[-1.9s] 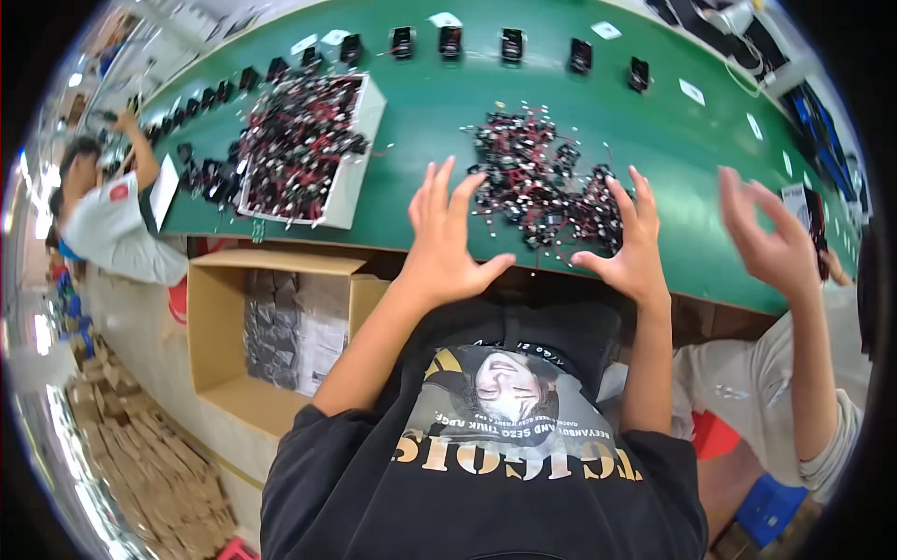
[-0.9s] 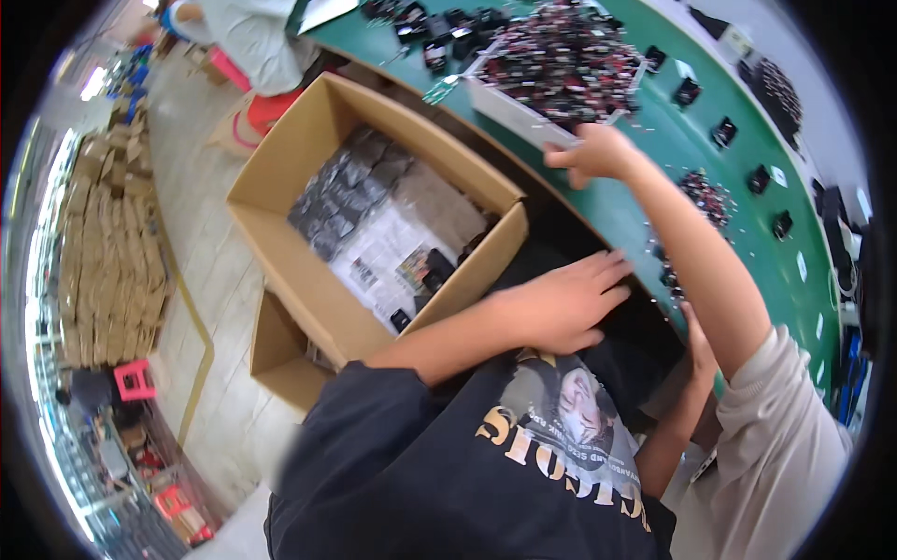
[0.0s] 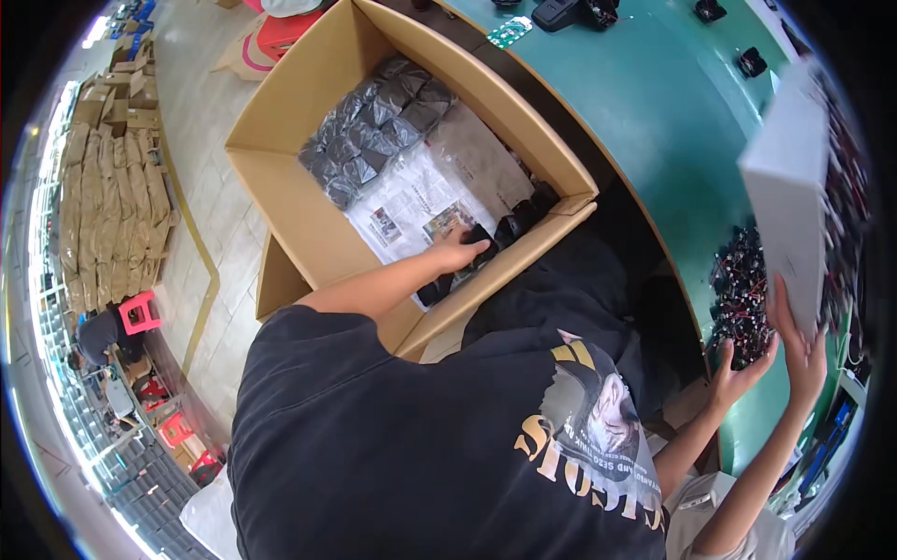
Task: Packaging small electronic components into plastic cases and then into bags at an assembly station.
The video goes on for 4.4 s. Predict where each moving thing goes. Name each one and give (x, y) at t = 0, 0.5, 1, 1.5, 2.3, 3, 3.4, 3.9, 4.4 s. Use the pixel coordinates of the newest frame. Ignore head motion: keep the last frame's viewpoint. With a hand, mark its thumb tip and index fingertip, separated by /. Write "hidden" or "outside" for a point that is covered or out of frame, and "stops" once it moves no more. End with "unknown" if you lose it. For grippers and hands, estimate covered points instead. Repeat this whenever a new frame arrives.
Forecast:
pile of small wired components: (741, 294) (758, 299) (780, 320) (775, 321) (768, 311) (780, 289) stops
black plastic case: hidden hidden hidden hidden (380, 204) (737, 172) (755, 181) (770, 346) (778, 345)
small component with red wire: hidden hidden hidden hidden hidden (769, 321) (792, 327) (783, 326) (800, 353)
left hand: (487, 240)/(466, 230) (479, 253)/(455, 239) (532, 260)/(534, 249) (450, 195)/(448, 185) (413, 175)/(416, 167) (736, 192)/(733, 161) (750, 214)/(763, 180) (757, 355)/(778, 332) (764, 352)/(792, 336)
right hand: (730, 340)/(769, 335) (730, 351)/(775, 348) (717, 330)/(767, 330) (720, 322)/(759, 323) (727, 329)/(760, 323) (769, 322)/(773, 318) (793, 338)/(792, 330) (788, 333)/(790, 329) (795, 365)/(804, 370)

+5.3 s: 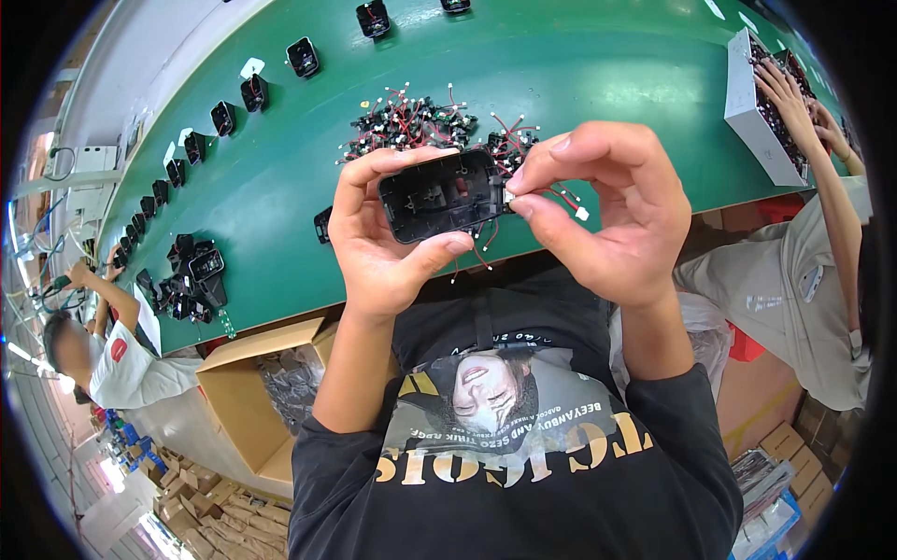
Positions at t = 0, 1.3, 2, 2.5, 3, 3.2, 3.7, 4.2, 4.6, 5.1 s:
black plastic case: (440, 196) (495, 201) (615, 233) (616, 263) (601, 300) (596, 311) (576, 326) (567, 283) (536, 273) (546, 283)
left hand: (467, 242)/(401, 161) (515, 237)/(512, 209) (625, 284)/(604, 171) (619, 319)/(601, 194) (603, 352)/(573, 241) (599, 367)/(560, 258) (574, 374)/(538, 262) (560, 341)/(533, 215) (528, 317)/(532, 240) (520, 313)/(543, 262)
right hand: (530, 204)/(554, 152) (505, 205)/(547, 150) (611, 215)/(628, 146) (604, 221)/(640, 145) (593, 264)/(651, 164) (594, 272)/(640, 167) (563, 290)/(658, 180) (578, 258)/(664, 175) (560, 290)/(625, 189) (573, 279)/(577, 179)

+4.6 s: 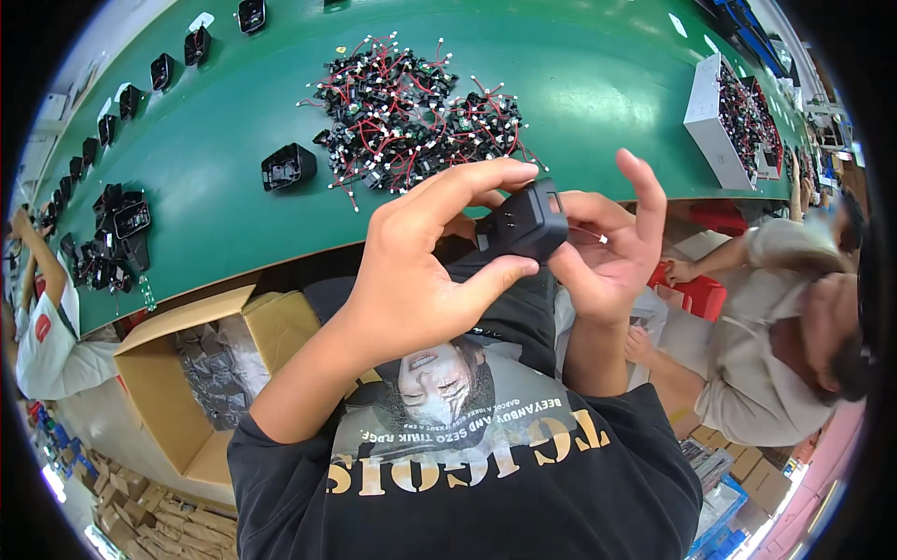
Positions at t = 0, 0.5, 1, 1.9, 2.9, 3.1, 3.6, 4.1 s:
black plastic case: (523, 224) (528, 238) (538, 212) outside outside outside stops
clear plastic sheet: hidden hidden hidden hidden hidden hidden (212, 375) (258, 349)
left hand: (509, 272)/(524, 187) (501, 268)/(541, 207) (539, 257)/(557, 185) outside outside outside (229, 370)/(214, 379) (246, 327)/(248, 321)
right hand: (546, 243)/(621, 148) (557, 235)/(559, 144) (556, 219)/(576, 139) outside (535, 25)/(542, 1) (542, 32)/(541, 8) (579, 11)/outside (591, 18)/(588, 10)

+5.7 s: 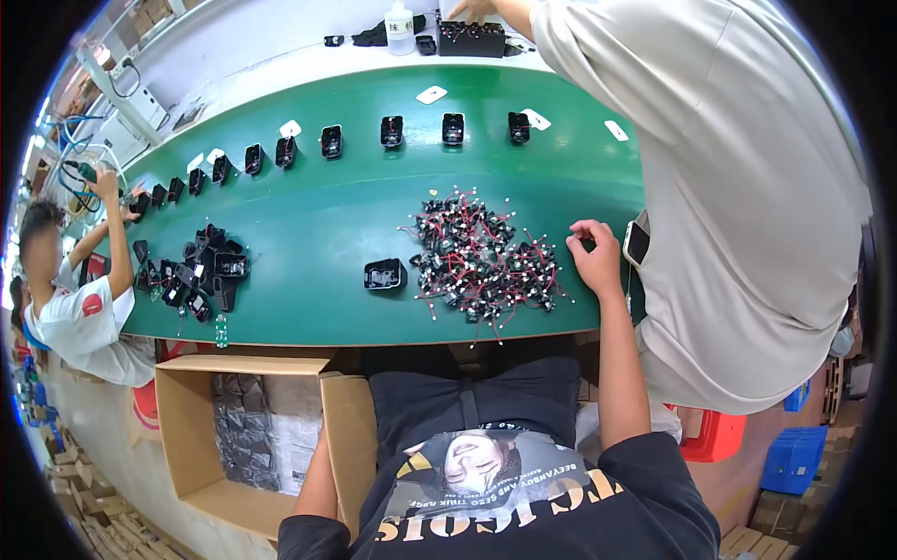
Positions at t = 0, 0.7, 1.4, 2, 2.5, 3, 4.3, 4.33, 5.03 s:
black plastic case: hidden hidden hidden (383, 313) (464, 267) (362, 237) (284, 341) (285, 338) (504, 295)
small component with red wire: (586, 242) (578, 242) (587, 240) (496, 225) (519, 215) hidden (554, 210) (556, 212) (535, 255)
red box of wired components: (749, 211) (749, 211) (749, 211) (749, 211) (749, 211) (433, 113) (292, 252) (300, 249) (317, 237)
left hand: (343, 342)/(360, 342) (337, 340)/(346, 338) (312, 395)/(314, 391) (380, 282)/(383, 268) (482, 229)/(487, 222) (337, 160)/(372, 182) (303, 328)/(292, 322) (301, 327)/(290, 320) (506, 260)/(513, 245)
right hand: (573, 241)/(575, 231) (564, 240)/(565, 231) (566, 241)/(565, 228) (493, 234)/(491, 231) (517, 223)/(517, 223) (499, 178)/(471, 160) (567, 210)/(564, 206) (562, 210)/(560, 206) (545, 258)/(560, 231)

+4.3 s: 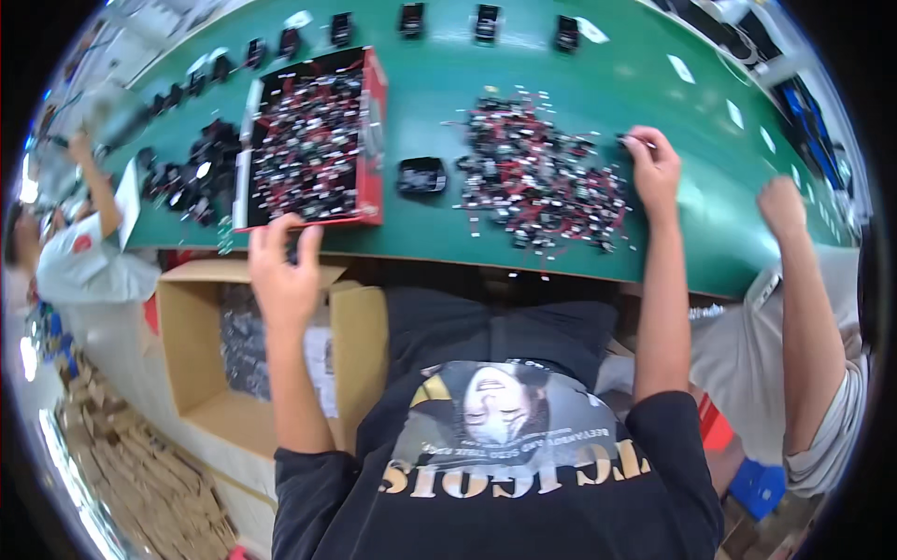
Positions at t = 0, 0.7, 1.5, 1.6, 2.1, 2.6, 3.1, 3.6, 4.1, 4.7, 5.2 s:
black plastic case: (292, 246) (565, 228) (581, 206) (581, 207) (568, 216) (615, 240) (626, 246) (658, 281) (646, 280) (637, 102) (592, 53)
small component with red wire: (626, 143) (612, 190) (598, 220) (594, 222) hidden hidden hidden hidden hidden hidden hidden
left hand: (311, 235)/(299, 225) (573, 185)/(583, 169) (557, 120)/(590, 157) (556, 121)/(590, 160) (574, 149)/(590, 171) (610, 282)/(624, 199) (611, 276)/(644, 201) (655, 341)/(672, 218) (648, 336)/(649, 222) (626, 125)/(645, 84) (592, 76)/(586, 40)
right hand: (634, 143)/(633, 138) (621, 196)/(648, 169) (597, 230)/(631, 203) (593, 233)/(624, 207) (577, 247)/(607, 187) (616, 261)/(643, 197) (625, 263)/(653, 200) (668, 293)/(659, 219) (648, 292)/(665, 219) (647, 123)/(648, 62) (641, 86)/(644, 49)

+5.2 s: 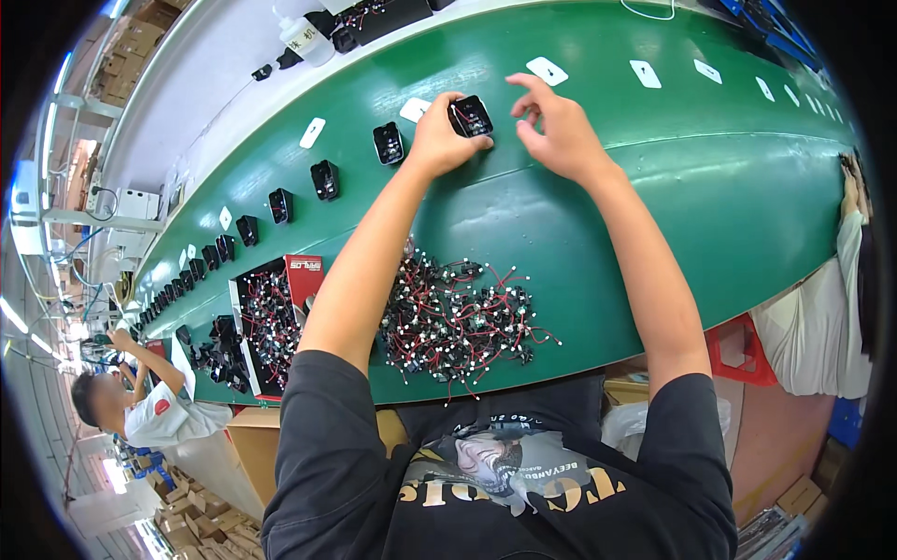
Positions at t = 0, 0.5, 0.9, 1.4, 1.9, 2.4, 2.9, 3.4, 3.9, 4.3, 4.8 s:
black plastic case: (355, 344) (355, 344) (355, 344) (355, 344) (376, 328) (367, 333) (343, 361) (348, 396) (378, 408) (399, 434) (400, 412)
black plastic case: (471, 116) (456, 108) (452, 109) (452, 109) (452, 109) (452, 109) hidden hidden hidden hidden hidden
small component with red wire: hidden hidden hidden hidden hidden (426, 354) (402, 361) (455, 406) (463, 412) (425, 430) (405, 401)
left hand: (483, 142)/(461, 102) (467, 137)/(448, 90) (433, 170)/(399, 81) (352, 470)/(354, 467) (384, 351)/(368, 323) (389, 351)/(371, 334) (374, 366)/(364, 344) (338, 405)/(339, 385) (401, 416)/(372, 390) (417, 428)/(391, 409) (427, 414)/(407, 391)
right hand: (527, 130)/(506, 87) (546, 153)/(544, 121) (553, 193)/(548, 163) (510, 252)/(492, 232) (431, 378)/(417, 367) (433, 363)/(419, 348) (410, 384)/(396, 361) (492, 426)/(480, 418) (480, 413)/(472, 405) (450, 435)/(443, 431) (440, 399)/(422, 400)

